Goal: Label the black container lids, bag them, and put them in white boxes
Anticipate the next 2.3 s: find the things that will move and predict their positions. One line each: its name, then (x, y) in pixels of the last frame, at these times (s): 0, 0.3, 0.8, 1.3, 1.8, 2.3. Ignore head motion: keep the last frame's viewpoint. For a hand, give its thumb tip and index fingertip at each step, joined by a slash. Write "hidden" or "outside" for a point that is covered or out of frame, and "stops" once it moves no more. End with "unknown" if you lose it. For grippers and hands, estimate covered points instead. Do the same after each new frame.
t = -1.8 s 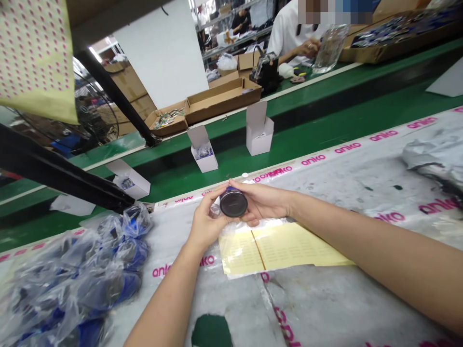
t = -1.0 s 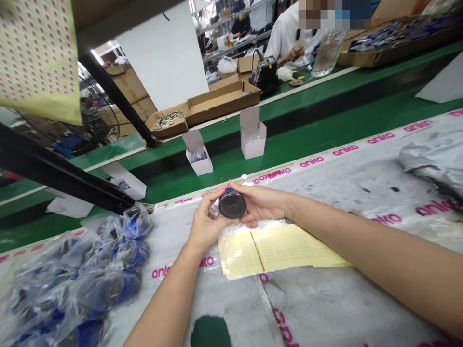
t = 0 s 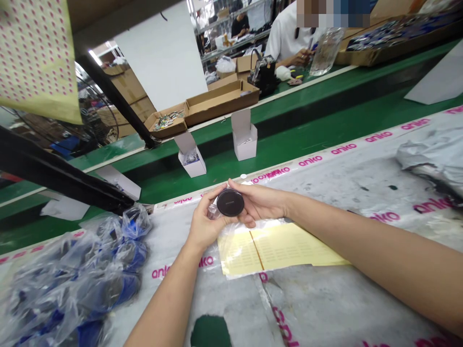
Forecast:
blue container with black lid: (230, 202) (229, 201) (229, 200) (229, 200) (233, 185) (226, 206)
clear plastic bag: (213, 208) (212, 208) (212, 208) (212, 209) (198, 192) (204, 191)
left hand: (240, 216)/(224, 187) (239, 215)/(224, 186) (239, 216)/(224, 187) (240, 216)/(224, 186) (190, 187)/(186, 185) (192, 189)/(191, 191)
right hand: (226, 178)/(228, 208) (226, 178)/(230, 211) (226, 179)/(225, 209) (226, 179)/(228, 210) (234, 172)/(227, 179) (229, 199)/(212, 185)

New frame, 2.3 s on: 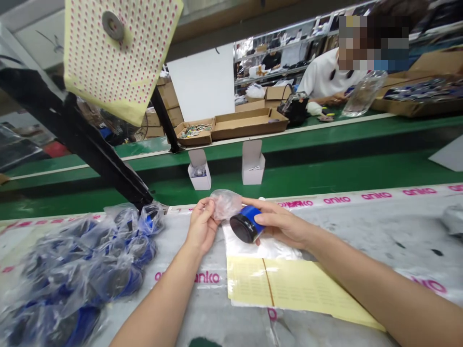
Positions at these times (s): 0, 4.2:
blue container with black lid: (247, 225) (272, 190)
clear plastic bag: (225, 203) (259, 187)
left hand: (215, 199)/(211, 201) (247, 221)/(239, 207)
right hand: (253, 218)/(234, 200) (269, 198)/(266, 179)

